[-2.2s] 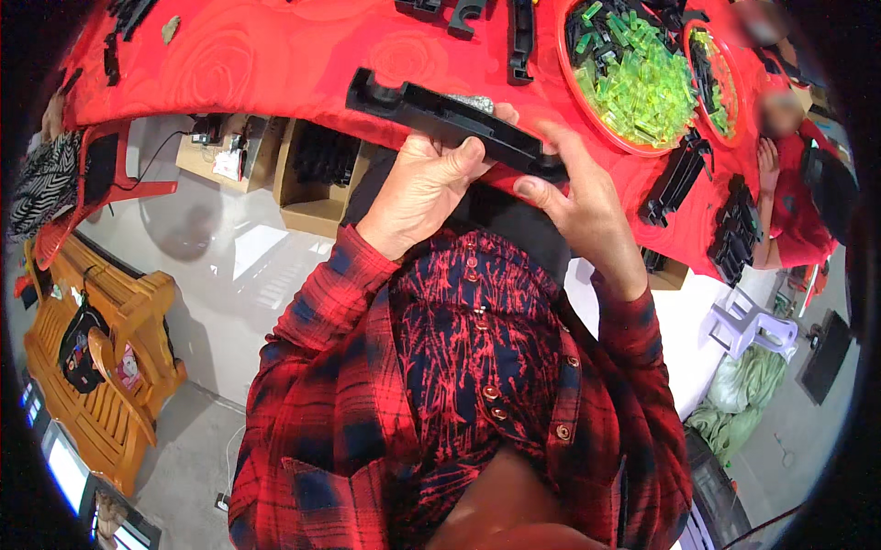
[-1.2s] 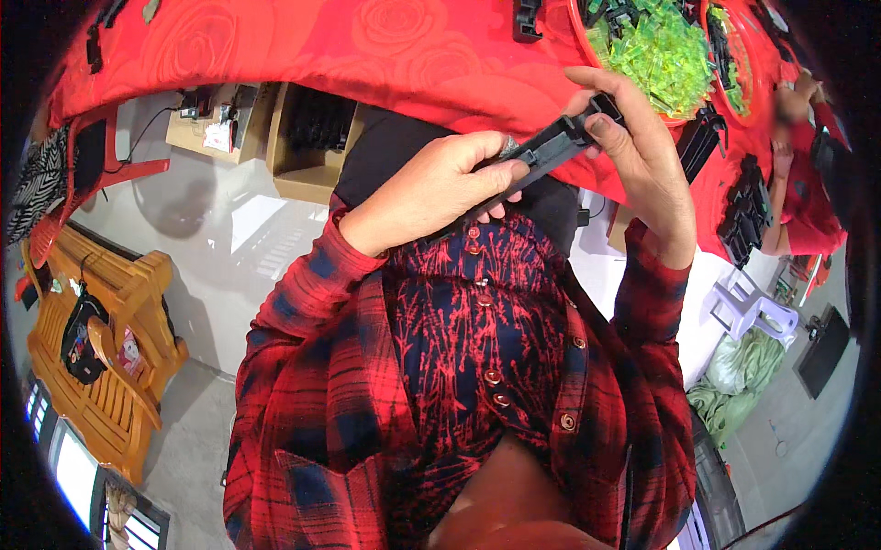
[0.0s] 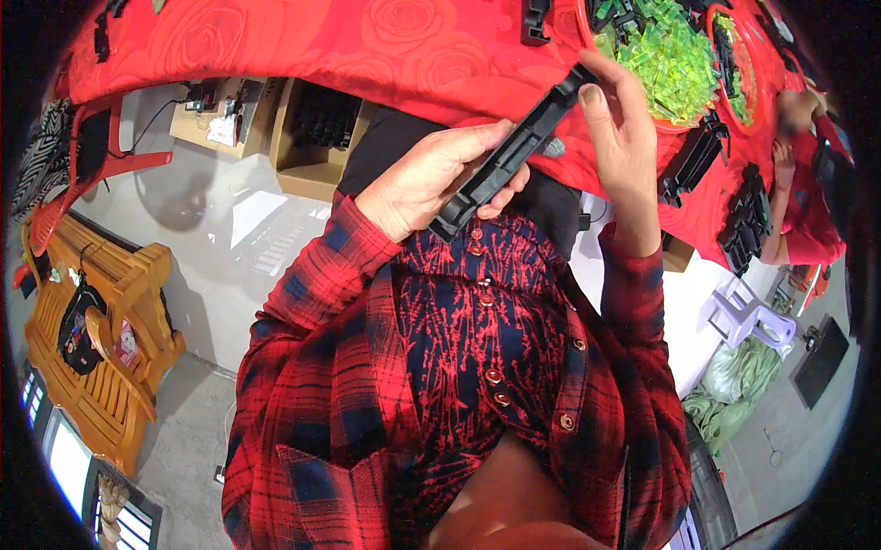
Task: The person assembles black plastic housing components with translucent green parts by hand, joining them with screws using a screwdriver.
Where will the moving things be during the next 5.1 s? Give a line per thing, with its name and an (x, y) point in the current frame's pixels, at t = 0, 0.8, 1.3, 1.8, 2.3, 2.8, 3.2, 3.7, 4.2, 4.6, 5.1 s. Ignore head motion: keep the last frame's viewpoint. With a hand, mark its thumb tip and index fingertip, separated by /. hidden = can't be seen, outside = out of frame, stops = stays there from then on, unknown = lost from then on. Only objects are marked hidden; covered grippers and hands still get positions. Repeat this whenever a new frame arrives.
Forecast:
long black plastic housing: (512, 151) (504, 118) (503, 119) (502, 120) (539, 148) (480, 71) (485, 87) (487, 89) (494, 91) (502, 101) (500, 107)
left hand: (497, 123)/(529, 154) (492, 114)/(516, 103) (483, 115)/(508, 108) (482, 116)/(509, 112) (502, 128)/(512, 66) (450, 61)/(498, 69) (440, 53)/(501, 105) (441, 62)/(505, 101) (468, 73)/(513, 90) (480, 89)/(512, 95) (482, 96)/(505, 103)
right hand: (582, 89)/(583, 57) (509, 156)/(520, 102) (505, 150)/(519, 107) (506, 152)/(518, 110) (525, 153)/(539, 95) (598, 130)/(592, 93) (584, 119)/(575, 98) (576, 121)/(564, 104) (508, 144)/(529, 72) (506, 140)/(517, 88) (498, 141)/(518, 95)

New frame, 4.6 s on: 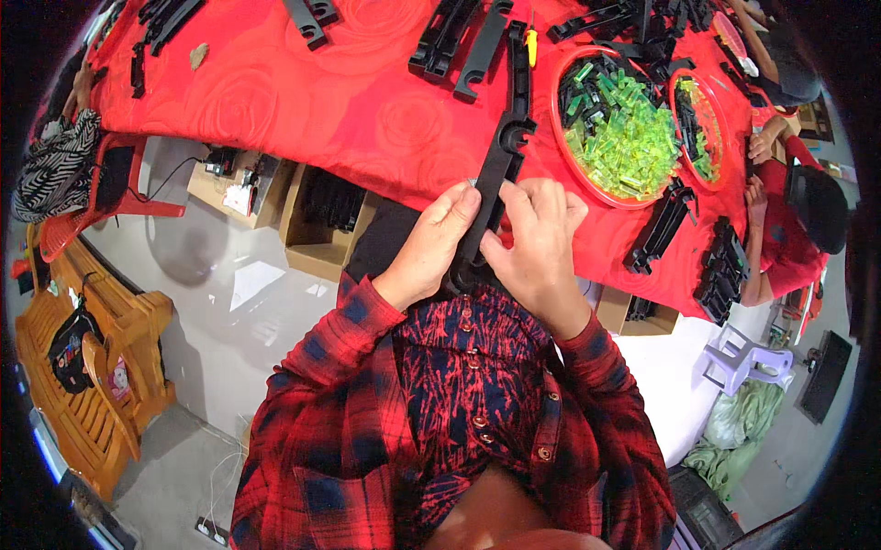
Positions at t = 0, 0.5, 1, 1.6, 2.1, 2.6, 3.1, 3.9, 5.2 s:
long black plastic housing: (489, 197) (487, 202) (513, 223) (446, 169) (463, 182) (471, 185) (465, 201) (326, 234) (308, 249)
left hand: (471, 188)/(497, 191) (472, 193)/(491, 198) (477, 212)/(479, 165) (414, 150)/(456, 180) (431, 164)/(475, 177) (450, 177)/(481, 176) (450, 188)/(466, 178) (323, 226)/(339, 228) (309, 247)/(317, 253)
right hand: (492, 230)/(500, 186) (485, 231)/(501, 192) (504, 222)/(506, 193) (529, 205)/(520, 184) (479, 224)/(491, 170) (475, 228)/(481, 180) (469, 231)/(480, 189) (509, 181)/(497, 162) (509, 184)/(493, 169)

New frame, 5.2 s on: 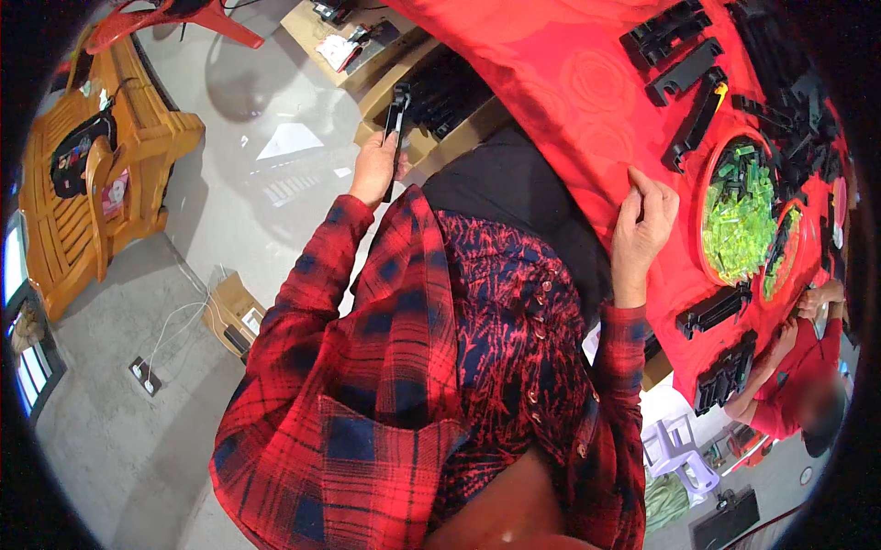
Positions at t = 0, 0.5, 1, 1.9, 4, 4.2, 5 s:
long black plastic housing: (394, 135) (433, 128) (447, 139) (446, 153) hidden hidden hidden
long black plastic housing: (697, 118) (697, 118) (697, 118) (697, 118) (697, 118) (697, 118) (627, 236)
left hand: (396, 133)/(401, 143) (429, 126)/(444, 130) (436, 123)/(464, 131) (432, 144)/(449, 148) (414, 93)/(408, 79) (467, 83)/(467, 61) (656, 224)/(625, 244)
right hand: (638, 192)/(635, 171) (634, 191)/(632, 171) (455, 158)/(458, 122) (446, 173)/(457, 146) (668, 162)/(694, 166) (658, 143)/(682, 162) (673, 279)/(687, 267)

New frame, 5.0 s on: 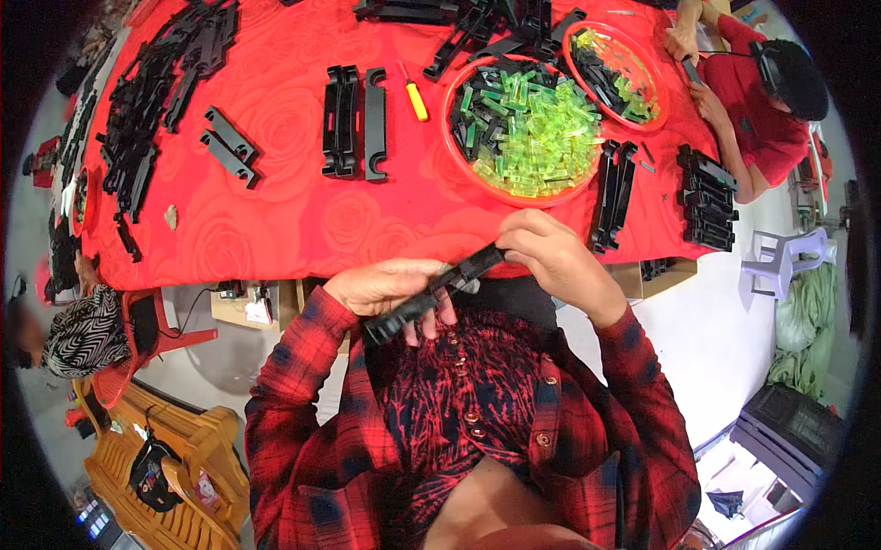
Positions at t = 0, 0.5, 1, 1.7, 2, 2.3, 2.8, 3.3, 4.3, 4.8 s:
long black plastic housing: (436, 291) (411, 208) (419, 200) (426, 196) (430, 198) (430, 210) (411, 187) (415, 193) (430, 205) (428, 204)
small translucent green vial: hidden hidden hidden (417, 184) (422, 197) (419, 159) (461, 147) (437, 171) (415, 210) (418, 208)
left hand: (427, 275)/(462, 282) (378, 202)/(423, 212) (391, 200)/(426, 193) (401, 204)/(427, 188) (404, 204)/(429, 188) (404, 206)/(429, 187) (395, 214)/(419, 189) (385, 196)/(412, 184) (408, 204)/(423, 191) (407, 206)/(424, 190)
right hand: (512, 262)/(507, 245) (485, 104)/(485, 96) (469, 102)/(480, 93) (422, 165)/(419, 160) (421, 180)/(420, 176) (424, 142)/(429, 134) (469, 143)/(480, 141) (451, 150)/(450, 150) (420, 194)/(421, 192) (421, 196)/(438, 164)

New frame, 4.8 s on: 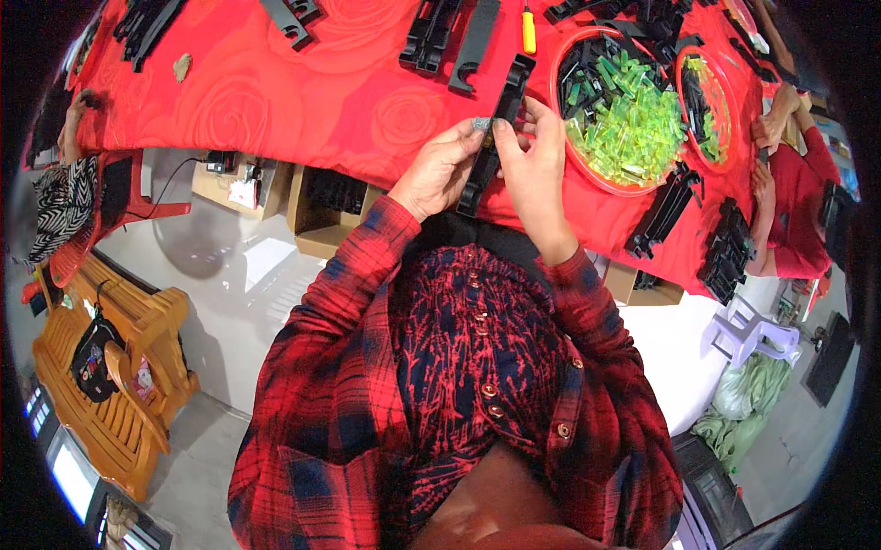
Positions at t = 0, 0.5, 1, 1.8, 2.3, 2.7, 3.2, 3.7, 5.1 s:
long black plastic housing: (494, 136) (496, 133) (494, 133) (494, 131) (494, 131) (492, 129) (484, 124) (484, 126) (519, 203)
small translucent green vial: (490, 137) hidden hidden hidden hidden (491, 134) hidden hidden (518, 200)
left hand: (479, 129)/(501, 120) (479, 131)/(500, 122) (479, 131)/(496, 119) (478, 132)/(497, 117) (480, 129)/(503, 117) (477, 129)/(498, 116) (460, 116)/(496, 126) (456, 113)/(485, 115) (491, 175)/(523, 212)
right hand: (500, 126)/(530, 102) (507, 125)/(511, 114) (507, 130)/(504, 118) (504, 129)/(505, 120) (503, 128)/(501, 116) (509, 122)/(535, 92) (482, 128)/(492, 125) (480, 128)/(489, 138) (574, 166)/(561, 161)

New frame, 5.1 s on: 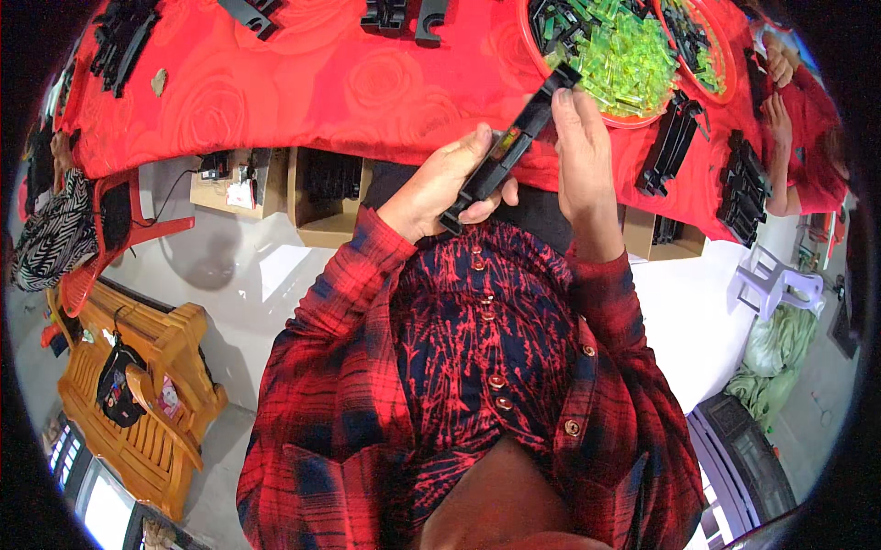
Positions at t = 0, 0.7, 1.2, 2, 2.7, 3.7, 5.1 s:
long black plastic housing: (509, 144) (503, 143) (478, 144) (473, 139) (455, 123) (463, 123) (474, 106)
small translucent green vial: (508, 142) (500, 139) hidden hidden (453, 119) hidden (471, 101)
left hand: (475, 120)/(517, 155) (497, 154)/(484, 161) (447, 118)/(494, 131) (448, 119)/(469, 122) (425, 96)/(474, 115) (440, 106)/(478, 111) (438, 90)/(491, 91)
right hand: (560, 94)/(547, 95) (536, 95)/(533, 97) (486, 119)/(504, 82) (463, 141)/(476, 141) (516, 120)/(512, 97) (463, 132)/(472, 126) (544, 122)/(521, 104)

